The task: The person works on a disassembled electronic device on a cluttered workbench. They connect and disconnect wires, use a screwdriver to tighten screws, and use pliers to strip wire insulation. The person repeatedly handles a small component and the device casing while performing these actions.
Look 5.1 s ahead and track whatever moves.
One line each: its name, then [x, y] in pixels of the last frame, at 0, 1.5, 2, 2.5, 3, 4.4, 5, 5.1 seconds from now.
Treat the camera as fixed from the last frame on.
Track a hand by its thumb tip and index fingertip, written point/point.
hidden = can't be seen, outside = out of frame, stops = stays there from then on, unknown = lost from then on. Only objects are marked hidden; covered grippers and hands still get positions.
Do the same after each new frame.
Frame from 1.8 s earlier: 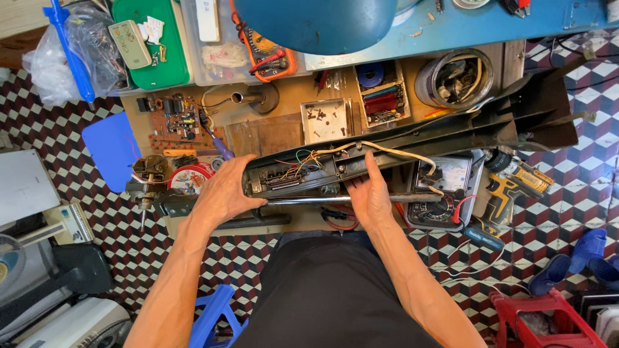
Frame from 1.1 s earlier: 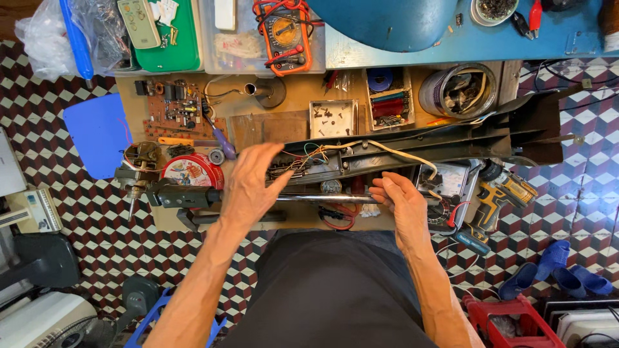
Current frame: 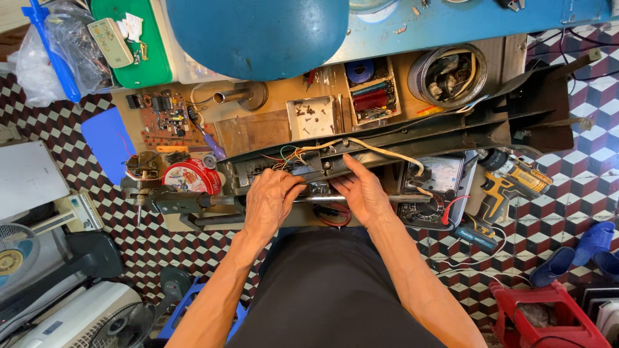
push-button switch block with wires: hidden [261, 173] [262, 172] [269, 174] [271, 173] [275, 177] stops
left hand: [302, 188]/[300, 180] [301, 190]/[299, 181] [300, 190]/[298, 182] [300, 194]/[294, 184] [215, 164]/[232, 170] [215, 166]/[224, 164] stops
right hand: [349, 158]/[341, 156] [351, 155]/[347, 152] [358, 151]/[351, 150] [358, 150]/[350, 150] [358, 150]/[349, 149] [377, 154]/[355, 142] [368, 151]/[355, 143] [365, 151]/[354, 144]

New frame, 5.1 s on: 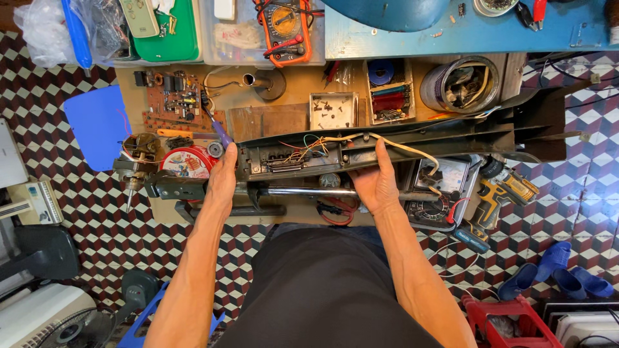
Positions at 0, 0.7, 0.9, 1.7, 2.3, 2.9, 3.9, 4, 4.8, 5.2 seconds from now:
long black plastic fan casing: [401, 146] [389, 146] [383, 144] stops
push-button switch block with wires: [285, 163] [280, 165] [279, 159] [279, 159] [287, 160] [306, 153] [283, 159] [282, 158] [282, 160] [279, 163]
left hand: [230, 147]/[233, 149] [218, 150]/[220, 146] [247, 172]/[255, 164] [283, 237]/[300, 239] [264, 166]/[267, 154] [291, 149]/[292, 144] [267, 169]/[268, 157] [265, 165]/[266, 155] [263, 165]/[268, 159] [267, 156]/[268, 149]
right hand: [381, 142]/[367, 137] [370, 176]/[367, 173] [354, 186]/[350, 188] [307, 240]/[308, 242] [316, 191]/[317, 185] [317, 144]/[324, 142] [319, 154]/[324, 151] [316, 155]/[321, 152] [322, 152]/[321, 149] [313, 150]/[316, 146]

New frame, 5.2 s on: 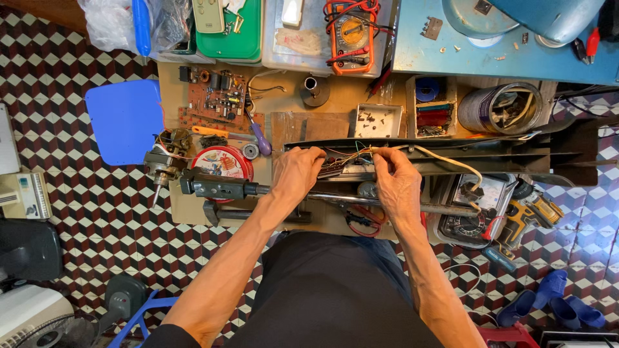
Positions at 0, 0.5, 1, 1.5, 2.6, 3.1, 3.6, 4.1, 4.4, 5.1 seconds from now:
long black plastic fan casing: [433, 158] [433, 158] [433, 158] [433, 158] [419, 156] [432, 150] [428, 157] [423, 154] [418, 156] [431, 155]
push-button switch block with wires: [330, 167] [331, 162] [347, 153] hidden [333, 164] [335, 162] [316, 168] stops
left hand: [322, 160]/[322, 153] [327, 152]/[324, 153] [358, 145]/[353, 142] [368, 142]/[369, 137] [347, 125]/[345, 128] [341, 132]/[344, 129] [378, 154]/[378, 143] [380, 147]/[377, 148] [379, 151]/[378, 150] [387, 149]/[386, 148]
right hand: [376, 156]/[375, 153] [396, 168]/[391, 165] [380, 164]/[377, 159] [382, 144]/[382, 135] [372, 228]/[377, 220] [396, 170]/[393, 166] [431, 159]/[435, 153] [379, 227]/[380, 222] [407, 227]/[406, 223] [418, 149]/[420, 150]

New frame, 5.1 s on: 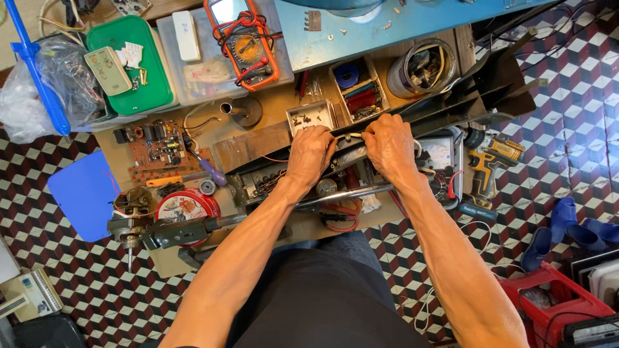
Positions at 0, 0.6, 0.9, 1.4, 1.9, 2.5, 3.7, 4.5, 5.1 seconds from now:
long black plastic fan casing: [382, 135] [377, 129] [378, 132] [377, 134] [382, 135] [364, 142] stops
purple-handled screwdriver: [203, 163] [203, 163] [203, 163] [203, 163] [203, 163] [203, 163] hidden [177, 185] [200, 173]
left hand: [334, 144]/[332, 143] [332, 144]/[332, 142] [328, 146]/[328, 143] [326, 149]/[325, 144] [324, 146]/[329, 135] [257, 174]/[273, 172] [364, 232]/[364, 220] [196, 182]/[193, 182] [217, 165]/[219, 176]
right hand: [364, 134]/[368, 134] [357, 132]/[362, 132] [362, 134]/[364, 134] [358, 134]/[360, 138] [414, 162]/[419, 152] [404, 234]/[410, 210] [434, 244]/[429, 220] [339, 235]/[336, 218] [321, 214]/[319, 195]

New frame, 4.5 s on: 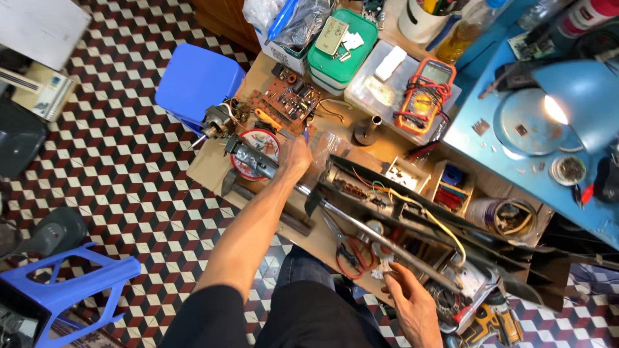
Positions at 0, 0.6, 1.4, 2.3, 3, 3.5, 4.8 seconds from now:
long black plastic fan casing: [437, 227] [437, 227] [437, 227] [456, 240] [453, 238] [454, 237] [446, 232]
purple-handled screwdriver: [306, 135] [325, 146] [479, 246] [486, 240] [483, 232] [482, 229] [472, 227]
left hand: [308, 145]/[304, 143] [332, 150]/[323, 157] [436, 219]/[435, 213] [424, 213]/[423, 205] [425, 212]/[421, 203] [424, 212]/[420, 204] [410, 240]/[423, 208]
right hand: [390, 280]/[392, 266] [407, 253]/[410, 239] [495, 260]/[506, 255] [508, 245]/[517, 243] [503, 235]/[510, 230] [494, 230]/[505, 230] [473, 229]/[480, 234]

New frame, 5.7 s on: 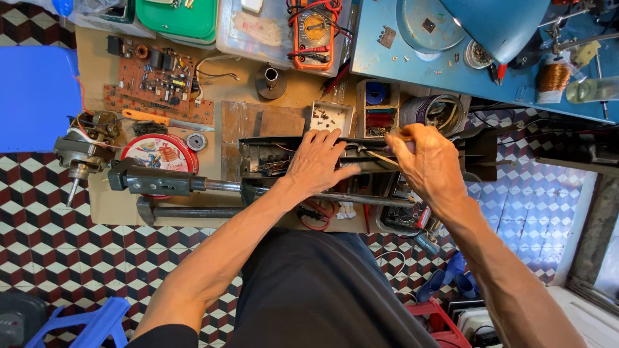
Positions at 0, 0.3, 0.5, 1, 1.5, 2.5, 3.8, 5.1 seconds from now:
long black plastic fan casing: [371, 156] [375, 156] [376, 156] [390, 155] [397, 156] stops
purple-handled screwdriver: [395, 146] [399, 153] [404, 153] [440, 162] [441, 170] [418, 170] [463, 171] [430, 199]
small cord clamp with screw: hidden hidden hidden hidden [342, 137] [386, 163] [439, 170] [408, 196]
left hand: [353, 172]/[341, 145] [349, 152]/[356, 143] [354, 153]/[364, 145] [355, 148]/[356, 143] [344, 139]/[337, 134] [374, 156]/[379, 160] [385, 163]/[387, 158] [406, 196]/[404, 189]
right hand: [389, 139]/[404, 129] [400, 161]/[401, 137] [396, 149]/[408, 137] [450, 180]/[452, 163] [460, 180]/[468, 173] [400, 174]/[395, 172] [448, 166]/[447, 165] [411, 195]/[408, 192]

